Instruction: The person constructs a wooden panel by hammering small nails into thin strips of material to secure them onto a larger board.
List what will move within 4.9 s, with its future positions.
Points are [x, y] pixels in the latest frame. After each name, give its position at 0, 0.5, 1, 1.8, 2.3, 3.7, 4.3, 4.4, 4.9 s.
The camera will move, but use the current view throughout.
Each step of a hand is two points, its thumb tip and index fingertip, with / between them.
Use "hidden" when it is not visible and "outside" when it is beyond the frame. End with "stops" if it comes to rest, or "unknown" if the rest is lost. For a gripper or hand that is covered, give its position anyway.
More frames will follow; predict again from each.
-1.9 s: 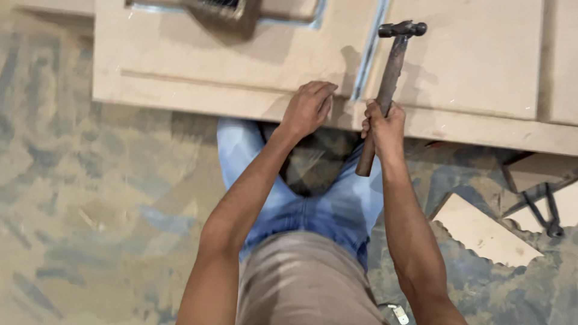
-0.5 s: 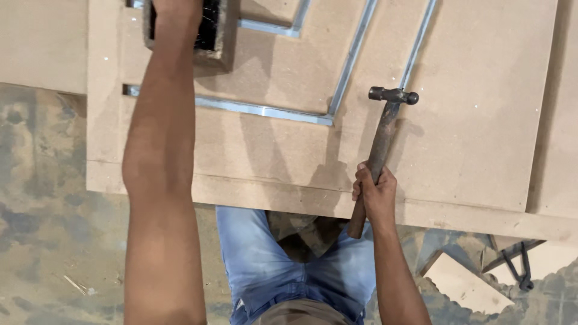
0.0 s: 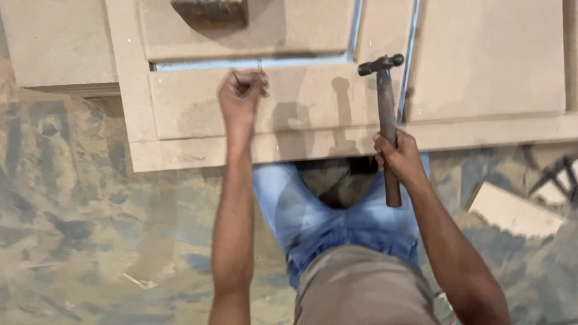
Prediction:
ball-peen hammer: [387, 119] [368, 155] [373, 142] [398, 87] [411, 69] [403, 88] [413, 74] [479, 77] [376, 94]
small nail: [237, 76] [304, 143] [334, 66] [344, 67] [344, 68] [343, 71] [343, 71] [343, 71] hidden
left hand: [261, 79]/[258, 78] [301, 148]/[300, 145] [333, 73]/[331, 67] [343, 73]/[341, 67] [342, 74]/[341, 68] [315, 102]/[319, 88] [305, 114]/[310, 94] stops
right hand: [376, 136]/[377, 141] [369, 162]/[359, 166] [369, 156]/[366, 160] [398, 134]/[411, 120] [407, 121]/[419, 109] [397, 124]/[409, 119] [406, 130]/[419, 122] [416, 125]/[417, 128] [389, 132]/[401, 123]

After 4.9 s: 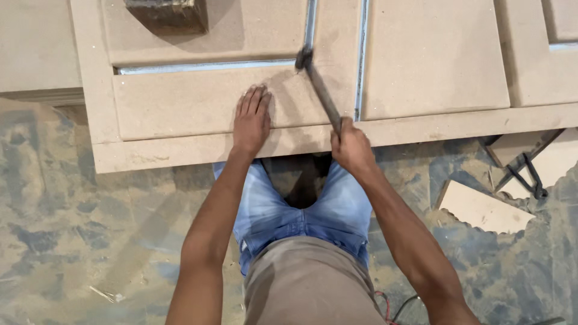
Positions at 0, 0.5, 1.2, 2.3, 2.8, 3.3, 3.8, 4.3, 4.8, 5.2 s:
ball-peen hammer: [323, 96] [385, 65] [336, 86] [328, 92] [299, 46] [295, 51] [301, 54] [319, 79] [310, 92] [260, 81]
right hand: [339, 131]/[349, 122] [357, 138]/[360, 136] [339, 145]/[351, 132] [326, 133]/[333, 131] [292, 83]/[293, 90] [291, 86]/[293, 92] [298, 86]/[300, 92] [309, 119]/[314, 124] [306, 133]/[311, 136] [286, 130]/[294, 119]

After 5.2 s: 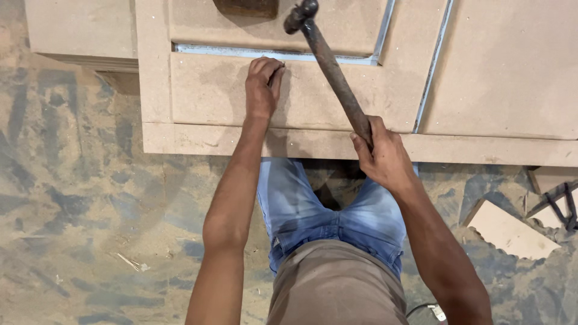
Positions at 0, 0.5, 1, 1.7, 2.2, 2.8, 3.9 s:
ball-peen hammer: [336, 79] [340, 75] [349, 72] [343, 69] [337, 76] [534, 92] [352, 84]
left hand: [281, 70]/[280, 65] [281, 72]/[280, 65] [281, 75]/[279, 67] [278, 73]/[278, 66] [268, 114]/[266, 96] [266, 118]/[265, 99] [262, 119]/[265, 99]
right hand: [356, 137]/[365, 125] [357, 143]/[367, 129] [359, 140]/[372, 130] [370, 128]/[382, 118] [363, 140]/[377, 127] [386, 141]/[396, 132] [359, 141]/[368, 132]

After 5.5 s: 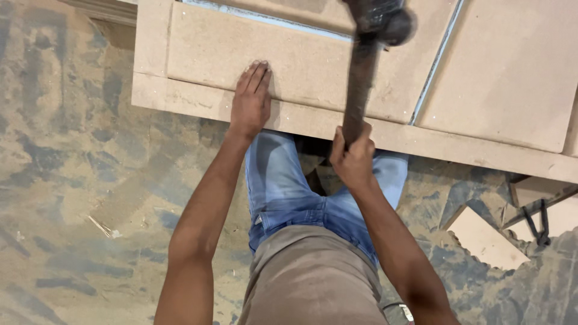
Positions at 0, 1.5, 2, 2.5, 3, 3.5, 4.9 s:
ball-peen hammer: [360, 81] [352, 38] [394, 140] [415, 156] [388, 152] [366, 136] [357, 119]
left hand: [265, 94]/[269, 73] outside [308, 98]/[307, 90] [300, 95]/[301, 91] [303, 95]/[303, 91] [306, 98]/[304, 92] [307, 102]/[305, 95]
right hand: [336, 131]/[349, 126] [344, 70]/[341, 81] [380, 166]/[381, 168] [395, 183]/[395, 184] [375, 182]/[376, 183] [359, 172]/[364, 168] [361, 166]/[379, 158]

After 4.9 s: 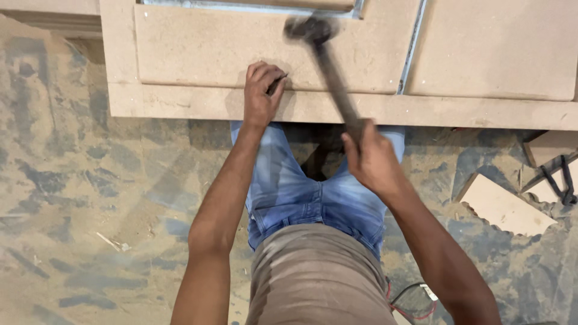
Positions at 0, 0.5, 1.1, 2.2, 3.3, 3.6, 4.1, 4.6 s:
ball-peen hammer: [336, 88] [321, 105] [328, 85] [318, 110] [385, 107] [339, 90] [403, 125] [338, 114]
left hand: [286, 81]/[283, 74] [286, 83]/[283, 76] [286, 83]/[284, 75] [260, 102]/[263, 82] [262, 106]/[264, 80] stops
right hand: [347, 138]/[366, 127] [340, 140]/[355, 125] [350, 137]/[365, 129] [341, 146]/[356, 128] [350, 141]/[368, 126] [351, 144]/[364, 130] [357, 146]/[366, 137] [340, 145]/[344, 137]

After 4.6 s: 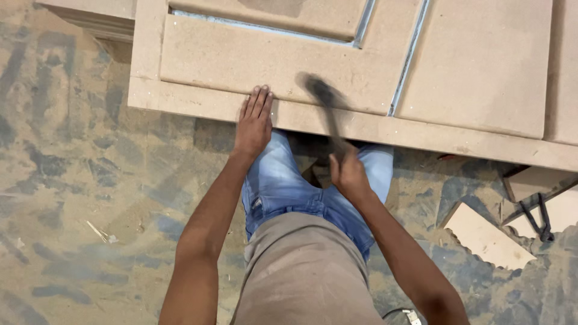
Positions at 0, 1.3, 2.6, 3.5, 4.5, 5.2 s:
ball-peen hammer: [332, 125] [337, 116] [319, 119] [354, 113] [326, 120] [299, 101]
left hand: [266, 116]/[270, 93] [267, 116]/[270, 91] [278, 125]/[269, 85] [270, 124]/[264, 83] [294, 131]/[285, 86] outside
right hand: [333, 152]/[337, 145] [338, 152]/[349, 143] [315, 136]/[320, 134] [324, 147]/[333, 142] [320, 135]/[325, 138] [291, 111]/[287, 119]

